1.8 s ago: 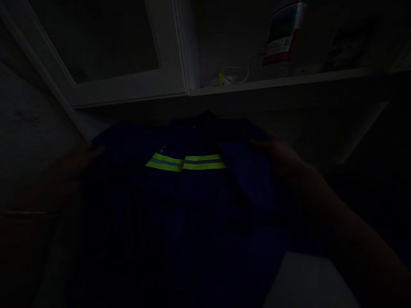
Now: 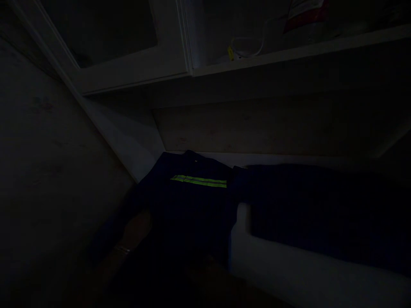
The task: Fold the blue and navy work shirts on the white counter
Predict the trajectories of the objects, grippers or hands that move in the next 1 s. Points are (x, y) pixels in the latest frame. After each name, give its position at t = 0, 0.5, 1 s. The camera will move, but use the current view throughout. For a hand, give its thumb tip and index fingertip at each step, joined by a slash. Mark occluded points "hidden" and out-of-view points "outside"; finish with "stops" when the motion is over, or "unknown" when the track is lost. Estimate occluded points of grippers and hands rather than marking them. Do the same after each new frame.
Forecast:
left hand: (150, 218)/(150, 215) (140, 233)/(146, 226) (107, 232)/(111, 233)
right hand: (188, 303)/(178, 271) (189, 291)/(184, 283) outside

